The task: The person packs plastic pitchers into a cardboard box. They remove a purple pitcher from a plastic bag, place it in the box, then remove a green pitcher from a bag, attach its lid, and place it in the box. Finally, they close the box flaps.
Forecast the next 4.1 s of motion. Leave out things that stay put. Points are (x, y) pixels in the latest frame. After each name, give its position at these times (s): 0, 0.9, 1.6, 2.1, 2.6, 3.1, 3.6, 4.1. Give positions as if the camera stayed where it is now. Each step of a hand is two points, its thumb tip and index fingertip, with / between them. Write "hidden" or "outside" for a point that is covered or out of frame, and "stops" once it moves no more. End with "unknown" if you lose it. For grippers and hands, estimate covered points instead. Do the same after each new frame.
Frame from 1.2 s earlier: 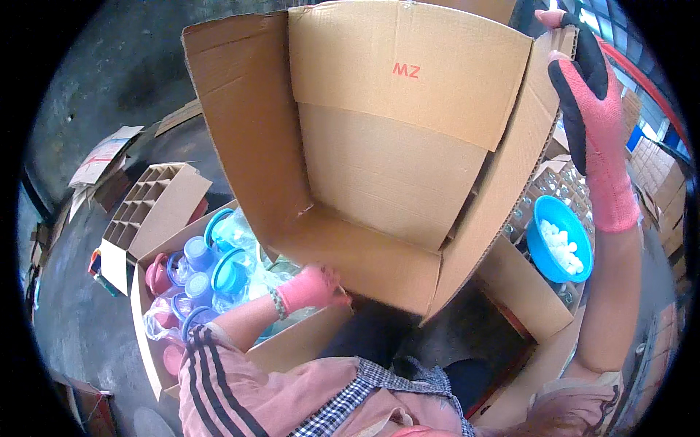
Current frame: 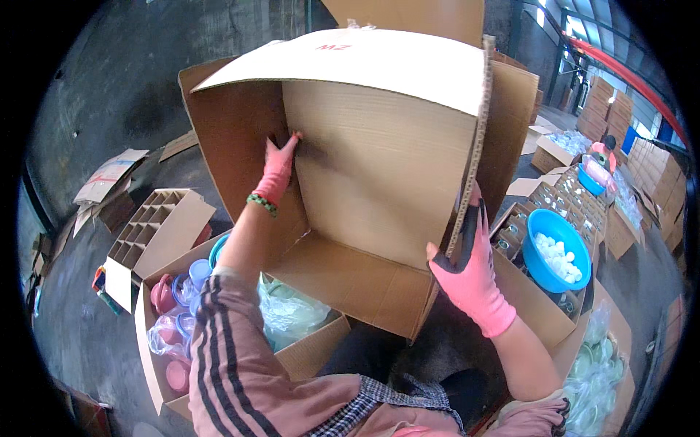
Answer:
large brown cardboard box with red print: (361, 180) (344, 199) (344, 224) (360, 257) (318, 224) (292, 238) (274, 210) (143, 198)
creased flat cardboard sheet: (372, 169) (226, 213) (168, 215) (362, 188) (366, 258) (359, 250) (358, 204) (177, 168)
left hand: (300, 133)/(277, 128) (133, 284)/(140, 274) (120, 263)/(111, 253) (258, 236)/(271, 221) (297, 285)/(299, 265) (267, 251)/(271, 252) (260, 201)/(255, 194) (122, 232)/(116, 232)
right hand: (445, 249)/(484, 190) (353, 203)/(351, 155) (333, 287)/(339, 259) (435, 267)/(423, 269) (435, 295)/(439, 292) (426, 304)/(428, 300) (444, 287)/(436, 287) (256, 209)/(265, 200)

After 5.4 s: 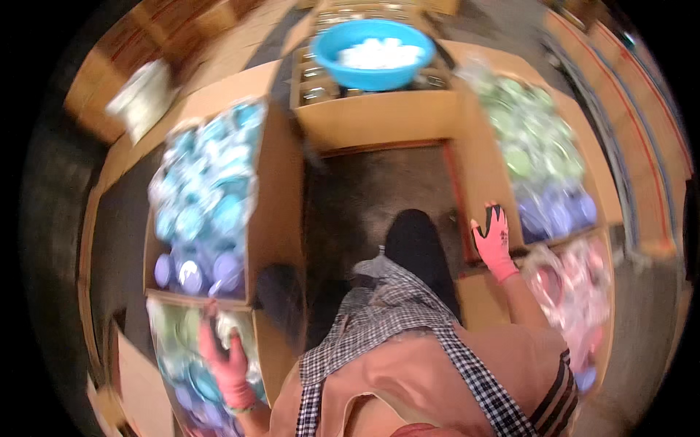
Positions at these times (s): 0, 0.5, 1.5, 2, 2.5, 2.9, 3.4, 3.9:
left hand: (232, 327)/(214, 307) (380, 310)/(381, 302) (402, 286)/(403, 292) (388, 197)/(390, 201) (403, 207)/(407, 209) (402, 209)/(406, 214) (346, 85)/(346, 85) (419, 149)/(423, 153)
right hand: (474, 222)/(489, 204) (504, 338)/(523, 331) (509, 345)/(513, 346) (511, 334)/(521, 330) (518, 285)/(544, 275) (516, 240)/(531, 225) (512, 239)/(523, 225) (513, 226)/(529, 219)

